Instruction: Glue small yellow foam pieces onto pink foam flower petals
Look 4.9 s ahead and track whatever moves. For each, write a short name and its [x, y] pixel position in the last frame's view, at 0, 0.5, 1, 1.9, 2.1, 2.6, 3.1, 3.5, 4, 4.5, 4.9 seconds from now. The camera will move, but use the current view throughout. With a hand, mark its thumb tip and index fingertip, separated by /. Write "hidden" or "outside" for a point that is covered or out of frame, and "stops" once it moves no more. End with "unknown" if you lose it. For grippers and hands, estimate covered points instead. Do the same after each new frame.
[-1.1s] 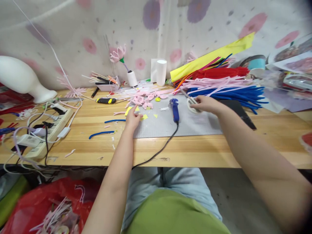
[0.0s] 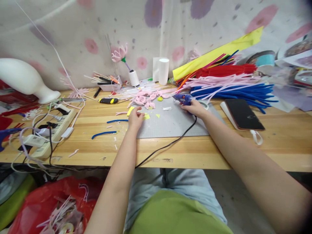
small yellow foam piece: [140, 111] [148, 109] [143, 111] [149, 112] [149, 112] [147, 113] [147, 113] [147, 112] [147, 112] [159, 100] [160, 98]
left hand: [143, 114]/[142, 108] [150, 115]/[149, 105] [145, 113]/[142, 105] [150, 115]/[151, 108] [149, 115]/[151, 110] [147, 115]/[150, 110] [147, 115]/[150, 110] [147, 115]/[150, 109] [146, 114]/[149, 108] [160, 108]/[161, 101] [161, 107]/[165, 100]
right hand: [180, 107]/[179, 105] [181, 107]/[182, 105] [182, 101]/[184, 90] [169, 109]/[167, 107] [165, 109]/[164, 108] [164, 106]/[162, 106] [163, 104]/[162, 104] [165, 109]/[163, 109] [161, 102]/[160, 102] [160, 103]/[161, 104] [162, 102]/[165, 101]

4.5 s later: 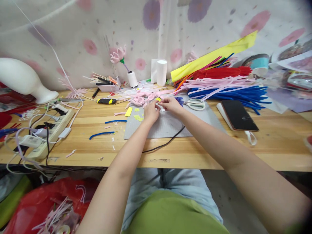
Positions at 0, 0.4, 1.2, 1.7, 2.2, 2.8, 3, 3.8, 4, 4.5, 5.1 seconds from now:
blue hot glue gun: [179, 101] [179, 101] [179, 101] [179, 102] [168, 110] [165, 111] [165, 111] [165, 111] [165, 112] [174, 106] [180, 101]
small yellow foam piece: [157, 101] [158, 99] [149, 112] [149, 113] [148, 113] [148, 112] [147, 112] [147, 112] [147, 112] [145, 113] [144, 111]
left hand: [158, 109]/[159, 101] [159, 108]/[163, 101] [150, 113]/[150, 112] [149, 114]/[149, 113] [148, 114]/[148, 113] [147, 113]/[148, 114] [147, 113]/[148, 114] [147, 113]/[148, 114] [147, 113]/[147, 114] [146, 112]/[145, 112] [146, 109]/[144, 111]
right hand: [158, 104]/[159, 105] [160, 103]/[163, 102] [157, 112]/[159, 112] [172, 108]/[177, 109] [165, 117]/[166, 115] [161, 118]/[162, 116] [161, 118]/[161, 115] [161, 118]/[162, 116] [161, 118]/[162, 116] [168, 112]/[170, 112] [176, 106]/[181, 107]

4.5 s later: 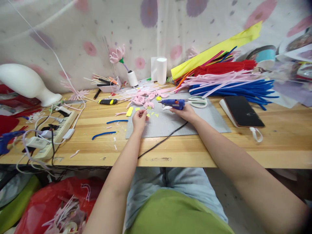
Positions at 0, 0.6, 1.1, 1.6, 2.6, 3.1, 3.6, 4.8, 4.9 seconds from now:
blue hot glue gun: [175, 104] [181, 99] [182, 101] stops
small yellow foam piece: [146, 112] [145, 110] [142, 112] [145, 112] [155, 115] stops
left hand: [146, 111]/[145, 111] [146, 108]/[144, 110] [143, 109]/[141, 110] [146, 109]/[144, 111] [154, 115]/[154, 116] stops
right hand: [169, 110]/[171, 110] [177, 104]/[182, 105] [184, 114]/[192, 108] [157, 115]/[158, 115] [158, 115]/[157, 113] [157, 116]/[156, 114] stops

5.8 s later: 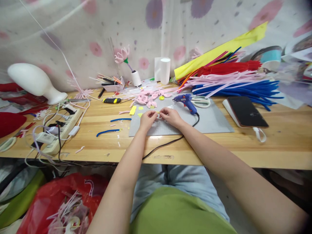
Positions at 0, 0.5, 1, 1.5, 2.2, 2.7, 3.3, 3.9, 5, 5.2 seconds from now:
blue hot glue gun: [186, 101] [186, 101] [186, 101] [186, 101] [186, 101] [185, 100] [171, 109] [171, 109] [187, 98] [185, 98]
small yellow foam piece: [158, 114] [157, 113] [158, 113] [158, 113] [156, 113] [156, 113] [153, 110] stops
left hand: [158, 113]/[158, 114] [157, 115]/[156, 115] [158, 115]/[157, 115] [158, 115]/[157, 115] [157, 114]/[157, 114] [155, 114]/[156, 113] [153, 113]/[150, 107] stops
right hand: [160, 114]/[159, 115] [161, 115]/[159, 115] [160, 114]/[159, 114] [159, 114]/[159, 115] [161, 112]/[162, 112] [184, 108]/[189, 106] [168, 115]/[172, 116] [168, 115]/[170, 115] [182, 102]/[186, 104] [180, 104]/[187, 103]

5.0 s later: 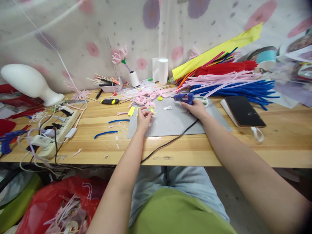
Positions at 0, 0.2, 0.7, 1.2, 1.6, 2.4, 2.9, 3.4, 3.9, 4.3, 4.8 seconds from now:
left hand: [151, 113]/[146, 109] [152, 113]/[147, 109] [156, 114]/[150, 109] [157, 114]/[152, 110] [157, 115]/[151, 110] [159, 114]/[155, 112] [158, 114]/[156, 116] stops
right hand: [180, 102]/[184, 104] [178, 105]/[185, 104] [161, 112]/[164, 116] [155, 112]/[158, 115] [156, 109]/[159, 113] [155, 110]/[159, 113] [157, 110]/[161, 115] [157, 106]/[160, 117] [159, 111]/[163, 117] [160, 112]/[162, 115] [159, 108]/[165, 118]

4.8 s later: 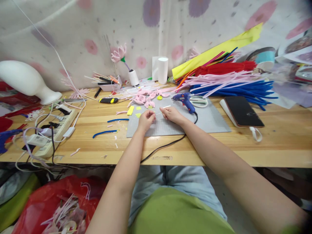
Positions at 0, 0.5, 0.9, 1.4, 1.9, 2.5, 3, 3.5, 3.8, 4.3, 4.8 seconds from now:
white-handled scissors: [196, 101] [196, 101] [196, 101] [196, 101] [196, 101] [196, 101] [196, 101] [196, 101] [196, 101] [197, 100] [211, 91]
right hand: [158, 107]/[165, 117] [158, 105]/[159, 116] [157, 111]/[160, 115] [157, 110]/[159, 116] [157, 113]/[157, 116] [157, 111]/[157, 115] [157, 110]/[158, 113] [157, 110]/[157, 113] [179, 115]/[180, 117] [198, 103]/[193, 101] [216, 89]/[205, 97]

